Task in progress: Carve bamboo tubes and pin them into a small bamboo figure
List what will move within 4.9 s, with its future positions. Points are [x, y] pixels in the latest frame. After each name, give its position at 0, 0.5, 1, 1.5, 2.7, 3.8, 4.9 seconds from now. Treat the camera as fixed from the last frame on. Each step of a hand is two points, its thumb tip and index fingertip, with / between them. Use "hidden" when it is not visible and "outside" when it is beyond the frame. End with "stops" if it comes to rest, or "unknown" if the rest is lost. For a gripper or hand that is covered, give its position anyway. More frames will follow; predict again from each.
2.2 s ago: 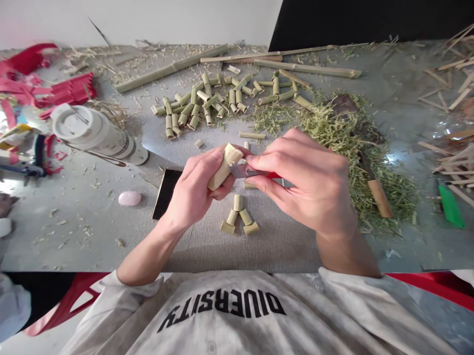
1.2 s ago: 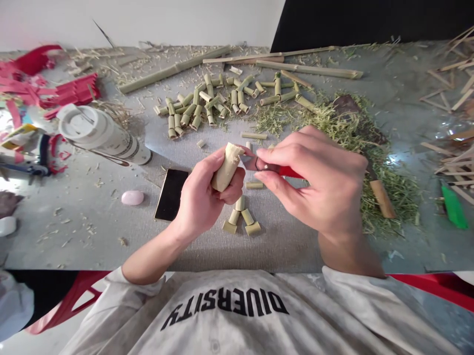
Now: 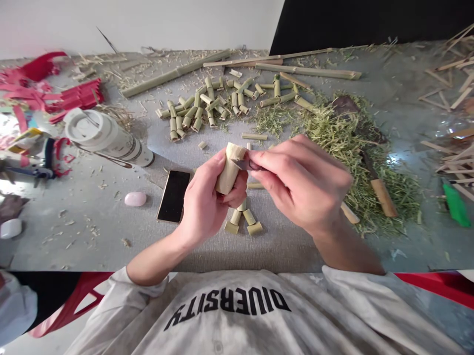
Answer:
thick pale bamboo tube: [230, 169] [233, 171] [235, 175] [239, 178] [239, 176] [231, 171] [232, 174]
red and black utility knife: [263, 169] [271, 167] [280, 177] [279, 179] [280, 176] [285, 178] [256, 180]
left hand: [227, 145]/[242, 171] [232, 147]/[253, 164] [239, 148]/[244, 176] [242, 153]/[242, 183] [243, 151]/[241, 181] [234, 144]/[246, 173] [235, 150]/[237, 175]
right hand: [253, 168]/[249, 160] [262, 169]/[261, 176] [256, 169]/[264, 184] [254, 172]/[270, 190] [248, 173]/[264, 197] [264, 172]/[271, 194] [245, 185]/[246, 185]

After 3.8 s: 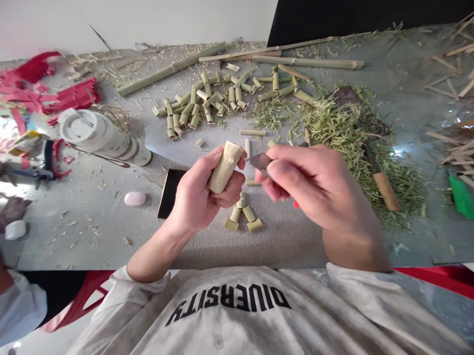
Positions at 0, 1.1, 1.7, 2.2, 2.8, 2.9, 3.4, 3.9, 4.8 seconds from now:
red and black utility knife: [280, 174] [252, 177] [255, 174] [256, 177] [258, 174] [258, 173] [284, 201] [256, 170] [255, 168]
left hand: [227, 140]/[241, 169] [228, 147]/[231, 172] [218, 145]/[234, 172] [225, 145]/[230, 176] [226, 145]/[231, 174] [227, 149]/[234, 173] [227, 145]/[240, 173] [226, 146]/[236, 170] [226, 142]/[233, 165]
right hand: [259, 168]/[267, 191] [240, 182]/[242, 182] [242, 182]/[246, 172] [249, 180]/[252, 189] [254, 173]/[261, 189] [254, 175]/[260, 191] [253, 176]/[267, 209] [252, 170]/[261, 191] [243, 166]/[261, 195]

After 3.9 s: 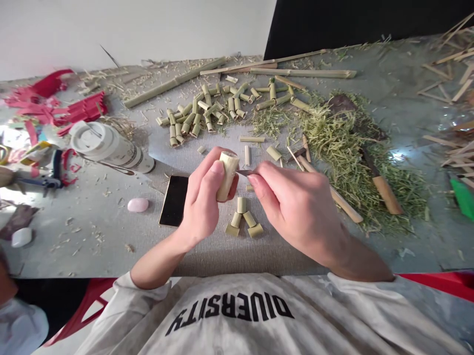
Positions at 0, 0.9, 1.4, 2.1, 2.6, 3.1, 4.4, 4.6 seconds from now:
thick pale bamboo tube: [227, 176] [223, 173] [225, 157] [222, 154] [220, 158] [221, 156] stops
red and black utility knife: [253, 176] [252, 173] [243, 165] [236, 162] [231, 163] [231, 164] [231, 165] [247, 195]
left hand: [224, 154]/[234, 176] [223, 150]/[231, 172] [228, 150]/[227, 168] [223, 153]/[219, 166] [219, 152]/[212, 173] [223, 153]/[221, 166] stops
right hand: [249, 176]/[259, 195] [240, 172]/[259, 200] [234, 166]/[244, 187] [232, 165]/[235, 180] [233, 165]/[235, 177] [231, 165]/[237, 180] [231, 164]/[235, 183] [229, 164]/[234, 186]

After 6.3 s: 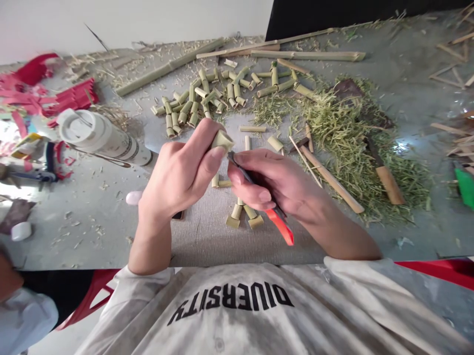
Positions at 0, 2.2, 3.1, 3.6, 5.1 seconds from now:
thick pale bamboo tube: [221, 143] [229, 163] [230, 162] [232, 156] [224, 149]
red and black utility knife: [265, 199] hidden hidden [280, 155] hidden
left hand: [224, 146]/[224, 151] [237, 139]/[247, 168] [238, 140]/[247, 166] [227, 132]/[252, 152] [258, 166]/[236, 155]

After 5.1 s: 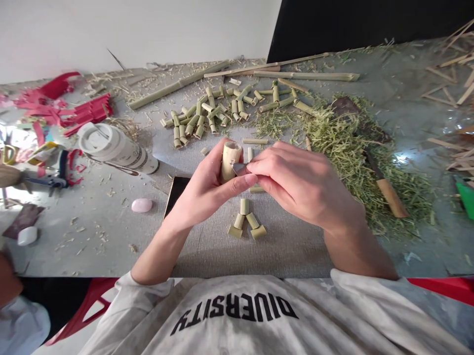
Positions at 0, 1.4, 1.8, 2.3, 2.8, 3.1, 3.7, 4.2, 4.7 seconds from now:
thick pale bamboo tube: [230, 163] [223, 159] [221, 160] [230, 164] [232, 165] [234, 167] [236, 171] [247, 181] [247, 179]
red and black utility knife: hidden [247, 160] [264, 150] [258, 158] [258, 159] [257, 160] [301, 164] [292, 172] [288, 172]
left hand: [261, 178]/[240, 168] [252, 168]/[235, 163] [249, 165]/[232, 168] [234, 159]/[239, 167] [238, 157]/[244, 169] [239, 160]/[247, 173] [239, 162]/[262, 159] [245, 176]/[255, 168] [245, 175]/[255, 162]

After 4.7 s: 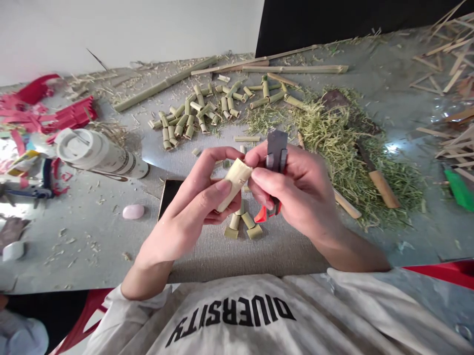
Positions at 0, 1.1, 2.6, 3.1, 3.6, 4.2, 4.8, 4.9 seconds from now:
thick pale bamboo tube: [233, 183] [222, 164] [216, 169] [220, 154] [214, 157] [213, 156] [215, 152] [217, 151]
red and black utility knife: [274, 174] [252, 168] [244, 171] [271, 206] [228, 165] [226, 165] [227, 163] [234, 160]
left hand: [230, 180]/[242, 164] [229, 166]/[236, 165] [218, 161]/[229, 171] [222, 164]/[228, 133] [218, 159]/[223, 171] [216, 159]/[225, 161] [217, 158]/[223, 163] [218, 158]/[226, 152]
right hand: [252, 169]/[249, 176] [249, 176]/[257, 192] [247, 178]/[244, 183] [236, 167]/[242, 186] [235, 173]/[232, 179] [232, 171]/[231, 178] [231, 169]/[232, 177] [228, 168]/[231, 179]

